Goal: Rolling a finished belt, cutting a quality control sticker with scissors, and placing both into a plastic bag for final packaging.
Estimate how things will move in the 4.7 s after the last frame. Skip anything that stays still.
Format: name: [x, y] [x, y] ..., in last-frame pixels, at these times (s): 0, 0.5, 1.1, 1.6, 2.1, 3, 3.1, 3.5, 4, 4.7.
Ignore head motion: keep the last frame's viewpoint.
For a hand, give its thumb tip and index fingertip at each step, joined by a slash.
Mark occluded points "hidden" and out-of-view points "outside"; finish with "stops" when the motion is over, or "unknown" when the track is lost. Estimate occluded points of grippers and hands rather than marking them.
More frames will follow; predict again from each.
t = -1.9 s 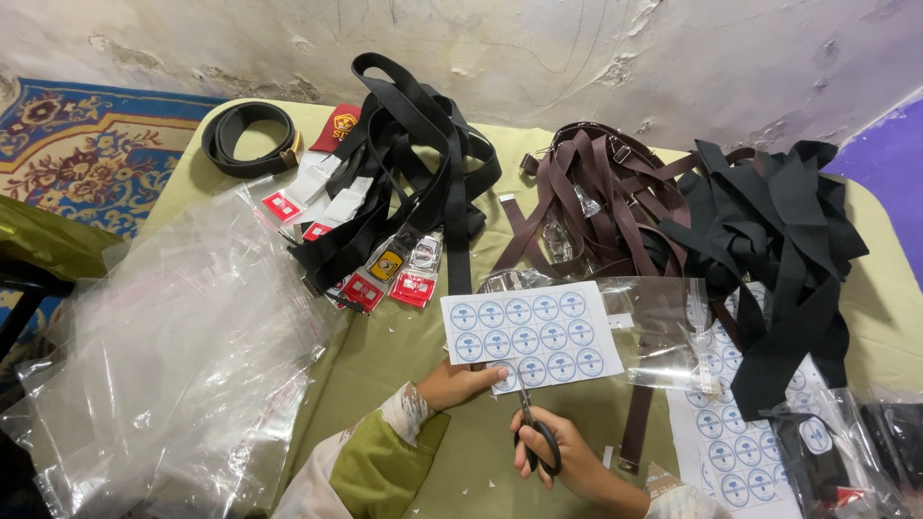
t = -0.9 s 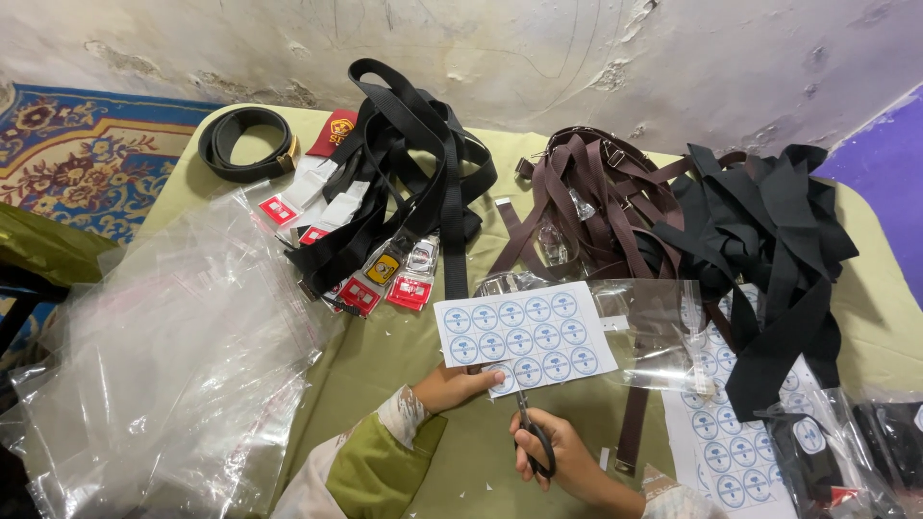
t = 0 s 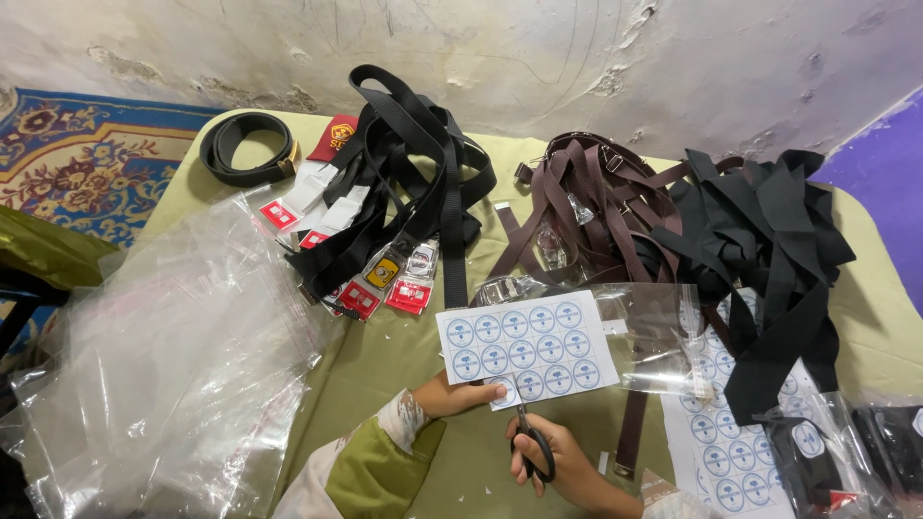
white sheet of round blue stickers: [526, 346] [528, 345] [530, 345] [526, 347] [525, 348] [419, 292] [413, 299] [448, 324] [456, 318] [456, 318]
single round blue sticker: [502, 391] [503, 391] [505, 391] [505, 395] [507, 390] [474, 328] [472, 329] [489, 352] [512, 387] [516, 395]
left hand: [498, 392]/[508, 363] [497, 395]/[509, 367] [498, 398]/[506, 371] [497, 404]/[508, 368] [498, 395]/[507, 369] [473, 337]/[471, 337] [471, 336]/[470, 339] [486, 355]/[485, 356] [514, 389]/[515, 412] [515, 398]/[512, 415]
right hand: [517, 436]/[508, 438] [517, 435]/[509, 440] [518, 434]/[511, 441] [518, 434]/[513, 439] [515, 438]/[512, 444] [515, 449]/[504, 445] [515, 449]/[504, 445] [529, 439]/[506, 429] [524, 438]/[507, 417] [524, 434]/[507, 421]

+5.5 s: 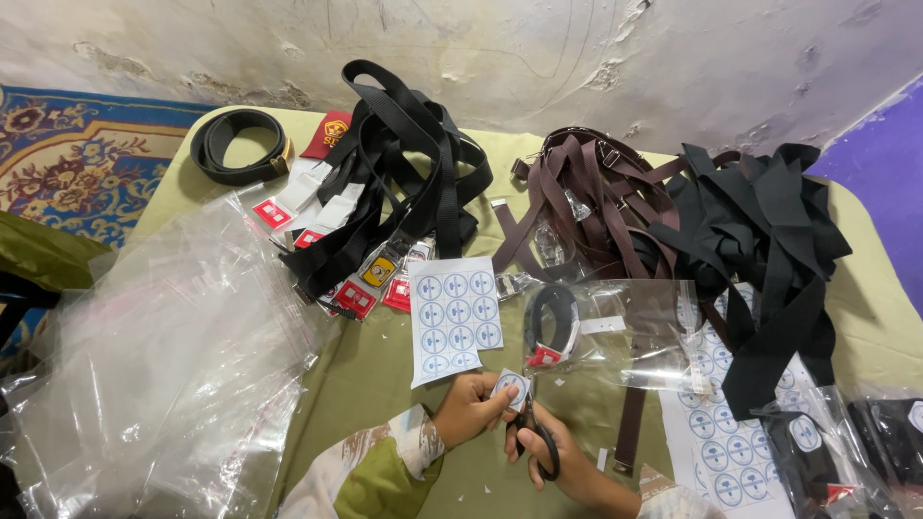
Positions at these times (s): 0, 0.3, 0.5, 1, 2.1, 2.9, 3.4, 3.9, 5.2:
left hand: [513, 392]/[509, 408] [511, 391]/[510, 406] [512, 392]/[509, 408] [506, 383]/[506, 398] [507, 386]/[506, 377] [511, 403]/[510, 414] [509, 399]/[509, 411] [506, 389]/[507, 392] [509, 385]/[512, 376]
right hand: [521, 428]/[505, 416] [521, 428]/[508, 416] [520, 428]/[509, 419] [521, 426]/[511, 420] [526, 425]/[511, 423] [519, 442]/[507, 433] [516, 441]/[510, 436] [518, 437]/[511, 432] [524, 426]/[514, 423]

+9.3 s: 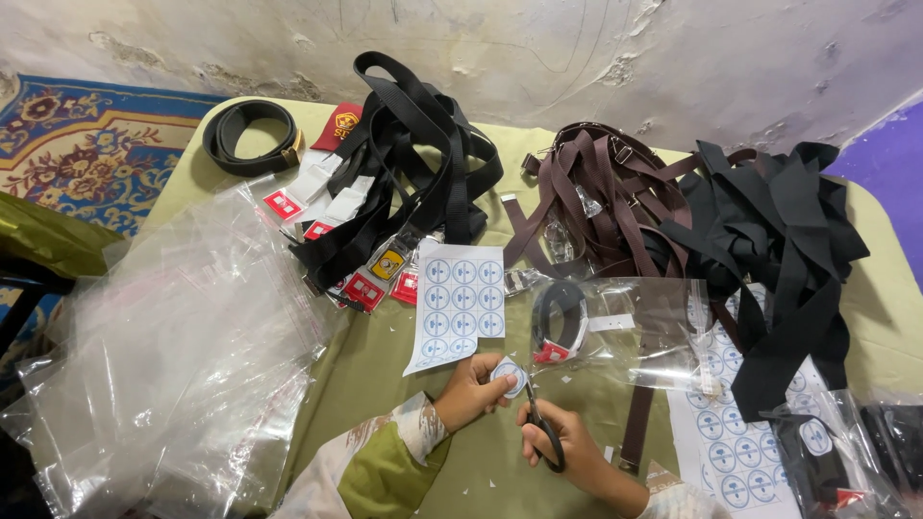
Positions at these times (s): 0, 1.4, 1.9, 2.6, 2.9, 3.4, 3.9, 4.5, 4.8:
single round blue sticker: [509, 378] [511, 386] [514, 387] [513, 386] [512, 384] [507, 380] [506, 380] [502, 365] [502, 351]
left hand: [512, 383]/[515, 381] [511, 377]/[505, 390] [514, 380]/[512, 391] [513, 378]/[507, 390] [512, 377]/[505, 390] [508, 372]/[501, 384] [506, 370]/[501, 384] [502, 360]/[506, 363] [503, 361]/[500, 347]
right hand: [524, 430]/[518, 428] [529, 440]/[518, 428] [527, 435]/[517, 427] [526, 426]/[518, 422] [525, 426]/[517, 421] [522, 430]/[515, 427] [521, 432]/[516, 431] [532, 429]/[545, 395] [536, 445]/[528, 406]

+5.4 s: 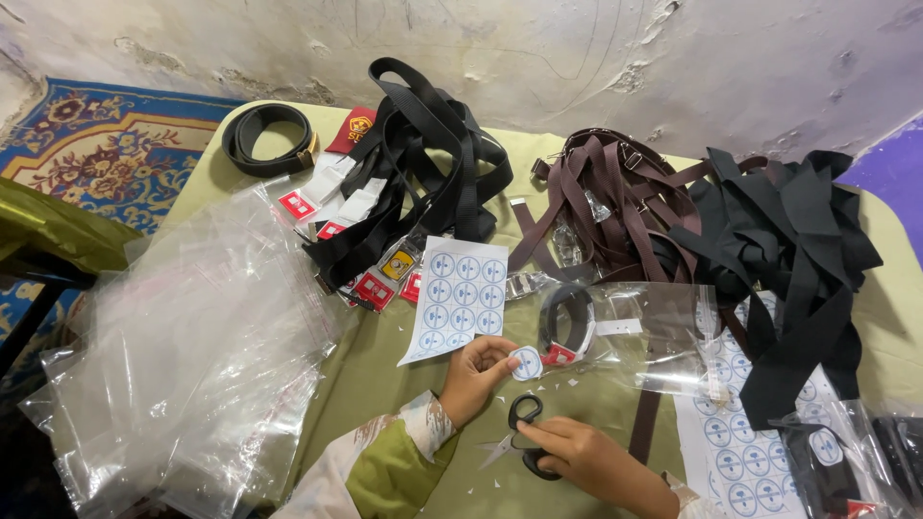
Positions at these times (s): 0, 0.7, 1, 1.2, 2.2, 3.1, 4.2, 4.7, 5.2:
black-handled scissors: [516, 441] [509, 444] [496, 454] stops
single round blue sticker: [525, 363] [527, 358] [524, 356] [519, 352] [766, 295] [632, 301] [629, 298] [668, 317] [635, 372]
rolled black belt with red tag: [567, 321] [567, 321] [567, 321] [567, 321] [567, 321] [508, 347] [493, 355] [490, 345] [493, 346]
clear plastic bag: [632, 337] [632, 337] [632, 337] [632, 337] [639, 329] [563, 369] [562, 353] [571, 347] [577, 355]
left hand: [517, 365]/[517, 350] [512, 362]/[510, 361] [508, 359]/[507, 361] [506, 358]/[501, 361] [518, 386]/[528, 375] [437, 307]/[529, 323] [492, 380]/[492, 319] [474, 360]/[503, 309] [484, 359]/[505, 311]
right hand: [547, 468]/[520, 429] [527, 479]/[515, 454] [528, 471]/[513, 467] [530, 455]/[508, 442] [707, 339]/[744, 299] [631, 379]/[634, 340] [626, 358]/[623, 313] [675, 352]/[659, 341] [671, 412]/[633, 393]

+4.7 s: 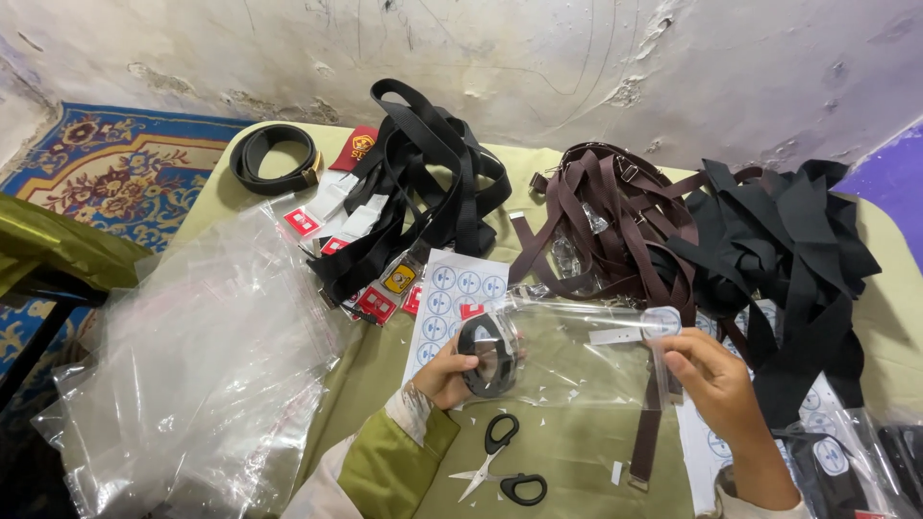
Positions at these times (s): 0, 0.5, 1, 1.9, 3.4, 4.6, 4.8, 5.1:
single round blue sticker: [660, 323] [630, 378] [533, 395] [523, 390] hidden [524, 384] [530, 397] [525, 393]
rolled black belt with red tag: [487, 355] [490, 356] [501, 372] [504, 372] [512, 371] [512, 357] stops
clear plastic bag: [567, 355] [572, 363] [577, 386] [577, 388] [581, 389] [580, 378] stops
left hand: [472, 369]/[499, 318] [481, 368]/[501, 321] [492, 388]/[512, 343] [502, 396]/[520, 340] [502, 364]/[516, 331] [503, 378]/[514, 319] [503, 382]/[513, 317] [505, 382]/[505, 318]
right hand: [668, 357]/[653, 347] [667, 418]/[628, 399] [565, 423]/[543, 417] [547, 398]/[536, 402] [526, 384]/[523, 373] [546, 387]/[537, 387] [546, 392]/[549, 398] [544, 387]/[540, 388]

